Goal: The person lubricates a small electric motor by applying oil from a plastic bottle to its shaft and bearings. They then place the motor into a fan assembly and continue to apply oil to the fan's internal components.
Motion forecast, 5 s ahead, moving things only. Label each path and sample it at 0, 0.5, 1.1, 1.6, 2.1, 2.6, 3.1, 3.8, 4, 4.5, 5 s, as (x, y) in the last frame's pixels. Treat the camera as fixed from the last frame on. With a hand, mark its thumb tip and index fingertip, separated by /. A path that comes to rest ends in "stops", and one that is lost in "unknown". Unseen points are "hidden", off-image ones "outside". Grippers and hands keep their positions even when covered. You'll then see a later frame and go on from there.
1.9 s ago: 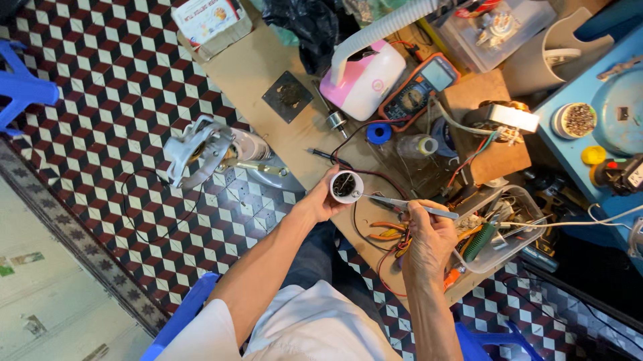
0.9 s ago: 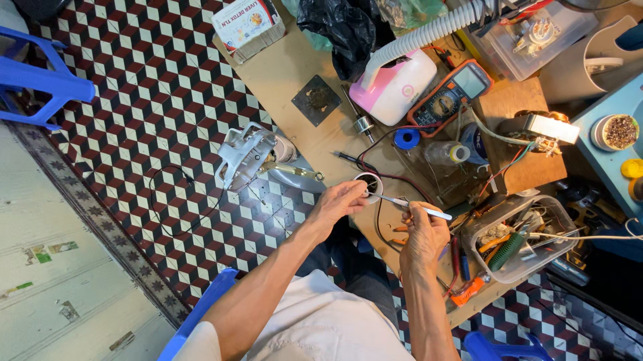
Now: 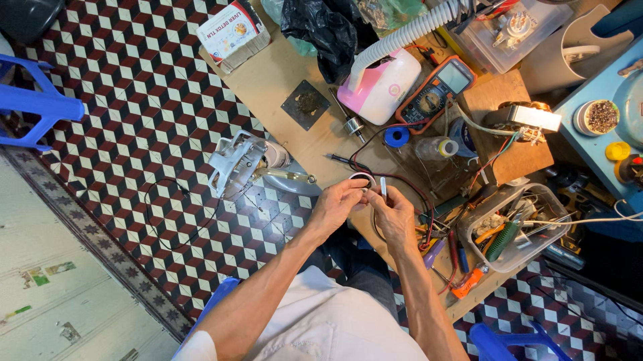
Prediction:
small white plastic jar: (362, 183) (362, 183) (362, 183) (362, 183) (362, 183) (362, 183) (362, 183) (362, 183) (362, 183) (355, 185) (442, 234)
metal tweezers: (384, 193) (386, 193) (385, 192) (384, 195) (387, 198) (385, 196) (384, 194) (393, 200) (390, 199) (369, 192) (497, 268)
left hand: (359, 192)/(366, 183) (359, 192)/(364, 191) (363, 189)/(367, 189) (361, 189)/(365, 192) (362, 188)/(366, 191) (360, 188)/(364, 187) (363, 193)/(365, 194) (364, 191)/(368, 187) (370, 198)/(374, 196) (335, 188)/(336, 193) (387, 192)/(387, 192)
right hand: (371, 192)/(369, 192) (373, 193)/(370, 194) (373, 193)/(369, 196) (372, 193)/(368, 197) (375, 194)/(371, 199) (376, 193)/(370, 203) (374, 193)/(368, 202) (382, 197)/(375, 207) (381, 199)/(373, 204) (361, 191)/(368, 186) (450, 248)/(439, 243)

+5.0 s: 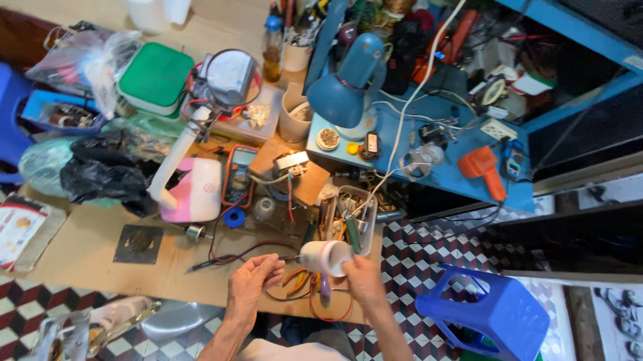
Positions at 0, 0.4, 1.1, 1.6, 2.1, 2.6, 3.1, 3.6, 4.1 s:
small white plastic jar: (325, 258) (458, 185) (459, 155) stops
metal tweezers: (378, 249) (465, 234) (405, 224) hidden hidden hidden hidden hidden hidden
metal motor rotor with shaft: (195, 233) (195, 233) (195, 233) (195, 233) (195, 233) (195, 233) (221, 226) (218, 236) (284, 273)
left hand: (271, 259)/(274, 259) (319, 249)/(322, 254) (310, 243)/(316, 247) (299, 253)/(302, 251) (293, 250)/(298, 247) (268, 283)/(273, 287) (228, 354)/(233, 358) (231, 349)/(243, 350) (253, 281)/(256, 283)
right hand: (343, 261)/(336, 265) (465, 192)/(457, 195) (406, 203)/(399, 210) (368, 141)/(366, 134) (350, 233)/(343, 225) (277, 272)/(275, 263) (231, 236)/(235, 211) (227, 246)/(232, 224) (289, 283)/(296, 268)

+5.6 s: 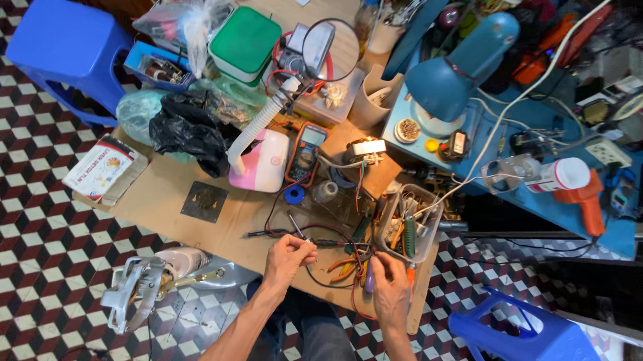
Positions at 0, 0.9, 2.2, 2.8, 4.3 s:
small clear plastic bottle: (325, 192) (325, 192) (319, 207) (318, 205) (312, 199)
left hand: (312, 244)/(308, 246) (321, 221)/(306, 198) (324, 213)/(330, 193) (318, 216)/(323, 189) (308, 208)/(318, 185)
right hand: (375, 261)/(379, 255) (422, 162)/(427, 148) (319, 205)/(335, 207) (322, 213)/(330, 205) (305, 196)/(318, 199)

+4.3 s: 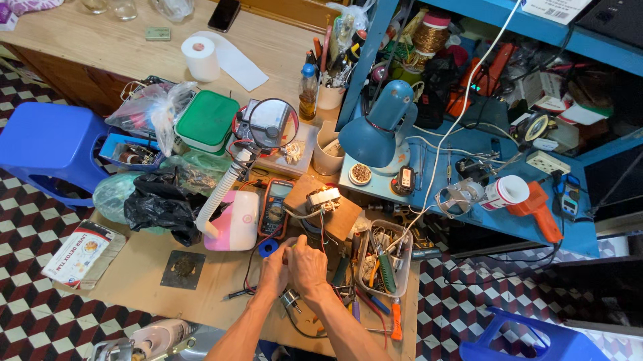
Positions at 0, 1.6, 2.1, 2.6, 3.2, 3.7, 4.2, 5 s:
oil bottle with green nozzle cap: hidden hidden hidden hidden (309, 280) (278, 271) (251, 293) (38, 328)
pedestal fan stand with motor housing: (131, 349) (131, 349) (131, 349) (131, 349) (131, 349) (167, 350) (85, 345) outside
left hand: (292, 259)/(298, 234) (328, 239)/(324, 239) (319, 243)/(317, 238) (316, 250)/(321, 250) (281, 278)/(291, 274) (185, 276)/(167, 279) (71, 300)/(70, 305) outside
right hand: (287, 248)/(301, 248) outside unknown

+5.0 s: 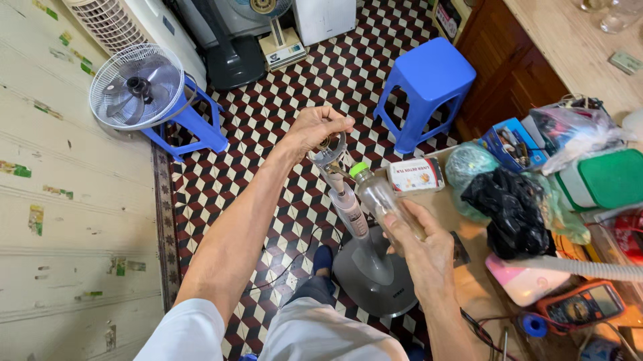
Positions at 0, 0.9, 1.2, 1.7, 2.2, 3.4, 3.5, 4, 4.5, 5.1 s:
oil bottle with green nozzle cap: (383, 204) (321, 158) (322, 154) (326, 148) (332, 148) (362, 141) (361, 141) (346, 140) (342, 141) (335, 145)
pedestal fan stand with motor housing: (330, 150) (300, 124) (301, 123) (305, 122) (310, 123) (331, 122) (331, 122) (322, 123) (320, 123) (314, 121)
left hand: (352, 122)/(347, 127) (320, 101)/(319, 106) (321, 100)/(320, 106) (324, 99)/(323, 106) (330, 99)/(329, 106) (351, 98)/(348, 103) (351, 98)/(348, 104) (342, 99)/(341, 105) (341, 100)/(340, 106) (334, 99)/(333, 104)
right hand: (390, 217)/(396, 201) (319, 166)/(336, 157) (321, 160)/(337, 155) (325, 154)/(344, 148) (332, 152)/(348, 147) (365, 146)/(376, 139) (364, 146)/(376, 139) (350, 145)/(360, 138) (345, 149)/(358, 143) (338, 150)/(353, 143)

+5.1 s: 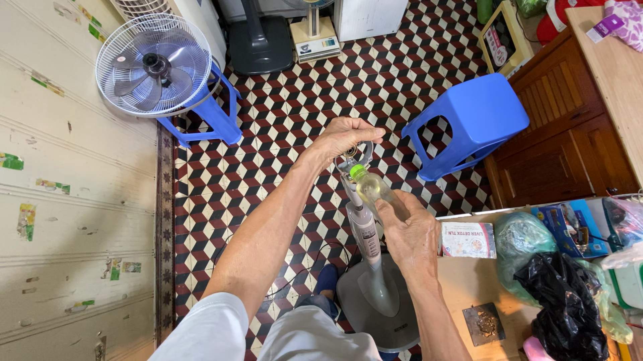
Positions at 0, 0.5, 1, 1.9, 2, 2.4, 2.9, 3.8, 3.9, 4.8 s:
oil bottle with green nozzle cap: (376, 193) (382, 192) (382, 192) (387, 192) (385, 192) (386, 192) (392, 195) (397, 192) (395, 189) (383, 190)
right hand: (381, 202)/(395, 192) (385, 202)/(398, 194) (386, 200)/(400, 193) (390, 201)/(401, 192) (390, 201)/(401, 192) (390, 202)/(402, 192) (395, 202)/(407, 194) (402, 199)/(412, 192) (397, 196)/(410, 189) (386, 196)/(400, 191)

